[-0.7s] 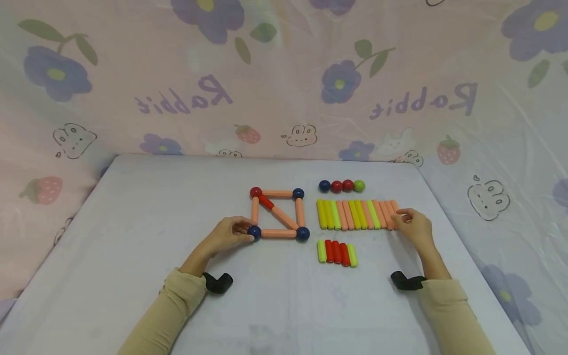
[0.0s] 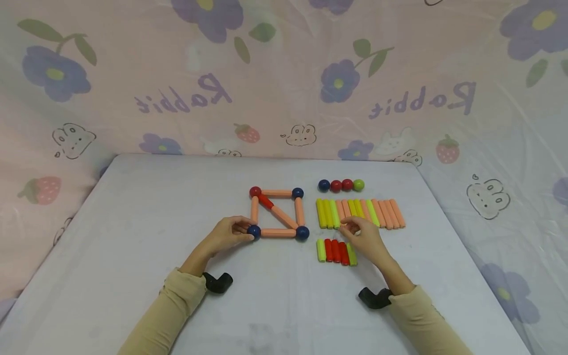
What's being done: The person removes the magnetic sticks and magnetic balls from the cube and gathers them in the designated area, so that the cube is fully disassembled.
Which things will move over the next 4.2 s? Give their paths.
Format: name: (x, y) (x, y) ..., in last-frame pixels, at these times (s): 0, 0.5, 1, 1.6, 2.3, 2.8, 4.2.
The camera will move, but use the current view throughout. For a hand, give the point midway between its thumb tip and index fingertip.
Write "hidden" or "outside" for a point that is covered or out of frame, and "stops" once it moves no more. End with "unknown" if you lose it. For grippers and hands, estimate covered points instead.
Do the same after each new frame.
dark blue magnetic ball: (303, 233) (303, 233) (303, 232) (303, 232) (304, 230) (304, 229) (357, 200)
right hand: (344, 228) (313, 233) (300, 233) (298, 233) (299, 233) (298, 234) (357, 197)

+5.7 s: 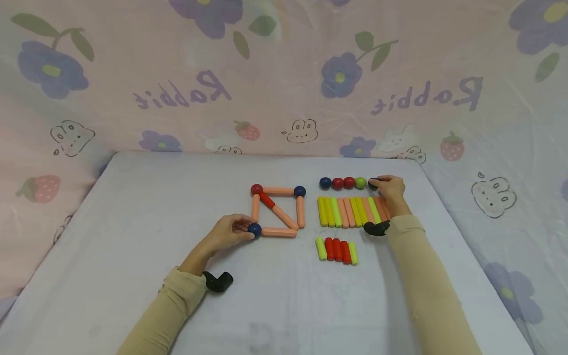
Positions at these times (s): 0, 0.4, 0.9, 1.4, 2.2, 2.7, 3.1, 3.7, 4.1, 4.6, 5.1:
long pink magnetic stick: (280, 232) (280, 232) (280, 232) (280, 232) (280, 232) (280, 232) (280, 232) (269, 232) (270, 233) (279, 227) (316, 219)
right hand: (379, 179) (378, 179) (379, 179) (387, 182) (359, 197) (300, 222) (268, 234) (263, 233) (262, 233) (271, 224) (307, 210)

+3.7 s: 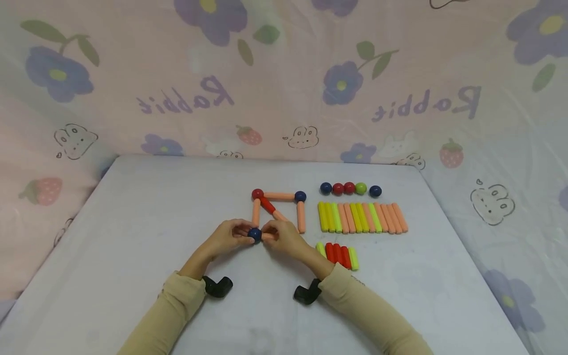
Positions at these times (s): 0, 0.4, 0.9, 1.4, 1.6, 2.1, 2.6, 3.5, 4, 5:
long pink magnetic stick: (270, 237) (271, 237) (280, 231) (317, 224) (335, 223) (376, 213) (405, 216) stops
right hand: (264, 237) (263, 237) (272, 229) (308, 215) (326, 210) (370, 199) (399, 201) (405, 203) (406, 203) (347, 210)

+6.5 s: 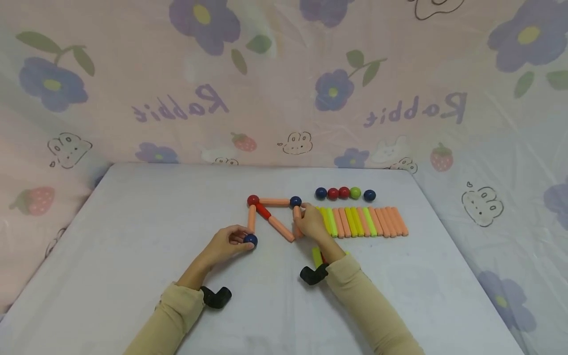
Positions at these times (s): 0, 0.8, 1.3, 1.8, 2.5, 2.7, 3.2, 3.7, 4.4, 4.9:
long pink magnetic stick: (297, 220) (299, 217) (301, 216) (319, 217) (386, 218) (399, 216) (407, 220) stops
right hand: (301, 212) (302, 212) (302, 211) (319, 207) (389, 210) (403, 211) (413, 215) (412, 217) (411, 214) (376, 218)

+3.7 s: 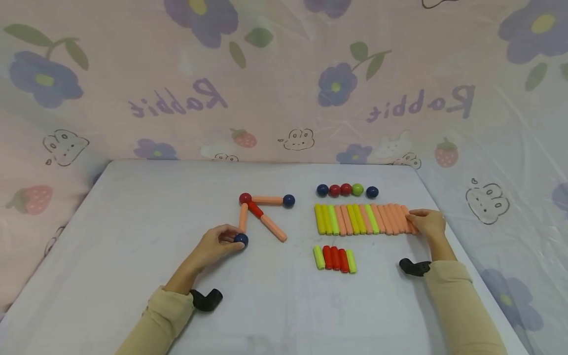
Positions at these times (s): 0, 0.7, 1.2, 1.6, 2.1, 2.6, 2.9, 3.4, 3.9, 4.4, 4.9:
long pink magnetic stick: (274, 228) (274, 228) (274, 228) (274, 228) (274, 228) (269, 224) (266, 221) (267, 219) (272, 220) (290, 226) (331, 229)
right hand: (415, 215) (415, 212) (378, 215) (351, 217) (307, 218) (272, 223) (266, 221) (264, 218) (271, 218) (285, 219) (326, 218)

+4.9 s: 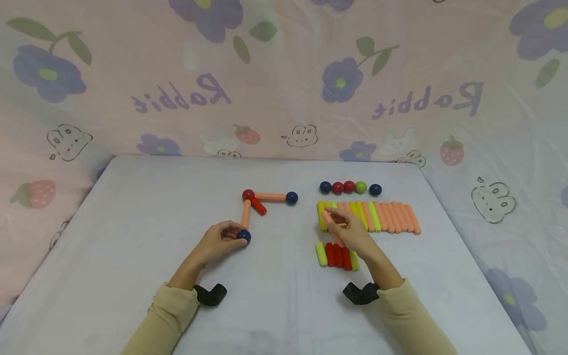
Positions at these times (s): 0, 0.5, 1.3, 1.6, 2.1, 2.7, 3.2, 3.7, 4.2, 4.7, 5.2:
long pink magnetic stick: (334, 228) (374, 221) (415, 211) (420, 215) (420, 218) (420, 221) stops
right hand: (329, 216) (371, 208) (415, 202) (423, 205) (425, 212) (424, 213) (419, 211) (370, 209) (310, 217) (271, 213) (258, 205)

